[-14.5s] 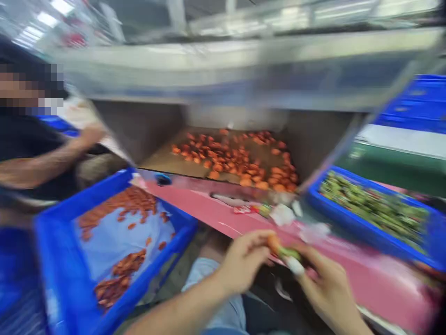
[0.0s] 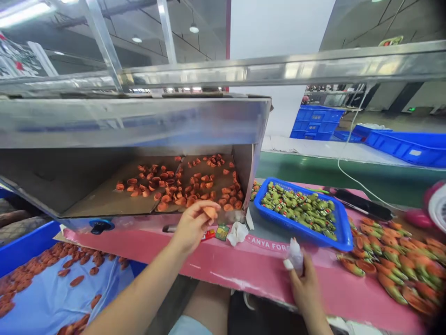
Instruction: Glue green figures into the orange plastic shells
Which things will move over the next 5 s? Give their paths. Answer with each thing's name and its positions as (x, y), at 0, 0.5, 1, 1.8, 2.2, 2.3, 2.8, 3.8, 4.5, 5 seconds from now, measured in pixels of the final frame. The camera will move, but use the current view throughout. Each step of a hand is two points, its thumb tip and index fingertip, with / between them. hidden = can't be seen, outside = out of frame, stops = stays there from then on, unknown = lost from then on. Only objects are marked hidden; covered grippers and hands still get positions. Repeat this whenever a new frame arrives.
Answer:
clear plastic glue bottle: (296, 257) (319, 313) outside outside outside outside outside outside outside outside
orange plastic shell: (210, 212) (246, 309) (246, 306) (248, 310) (248, 311) (248, 312) (249, 312) (250, 313) (247, 310) (244, 305)
left hand: (213, 211)/(214, 206) (250, 305)/(249, 297) (249, 301)/(249, 296) (252, 304)/(250, 299) (252, 307)/(250, 301) (252, 307)/(251, 302) (252, 305)/(250, 302) (255, 309)/(252, 304) (252, 306)/(250, 300) (247, 299)/(245, 294)
right hand: (288, 260)/(295, 249) (324, 326)/(326, 306) outside/(314, 334) outside outside outside outside outside outside outside

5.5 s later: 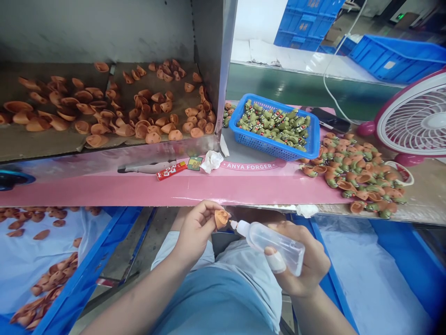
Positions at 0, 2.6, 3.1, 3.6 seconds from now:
clear plastic glue bottle: (273, 246) (246, 159) stops
orange plastic shell: (221, 219) hidden hidden (200, 207)
right hand: (266, 249)/(274, 235) (259, 108)/(262, 104) (260, 117)/(264, 105) (280, 156)/(275, 146)

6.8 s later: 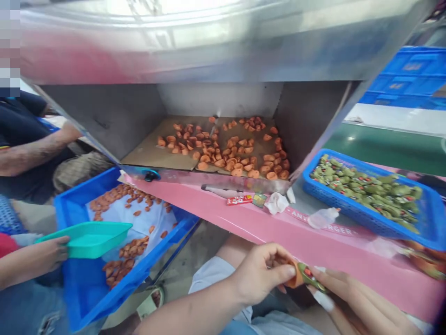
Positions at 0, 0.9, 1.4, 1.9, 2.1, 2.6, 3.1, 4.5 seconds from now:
orange plastic shell: (295, 274) (295, 275) (298, 271) (302, 274) (301, 272) (307, 266) (305, 267) (308, 269)
green toy figure: (310, 277) (312, 278) (313, 278) (317, 278) (315, 276) (327, 275) (324, 282) (326, 285)
left hand: (305, 271)/(297, 267) (300, 279)/(297, 277) (301, 269)/(303, 271) (305, 271)/(308, 268) (305, 271)/(308, 272) (292, 266)/(307, 258) (301, 266)/(305, 263) (316, 280)/(316, 266)

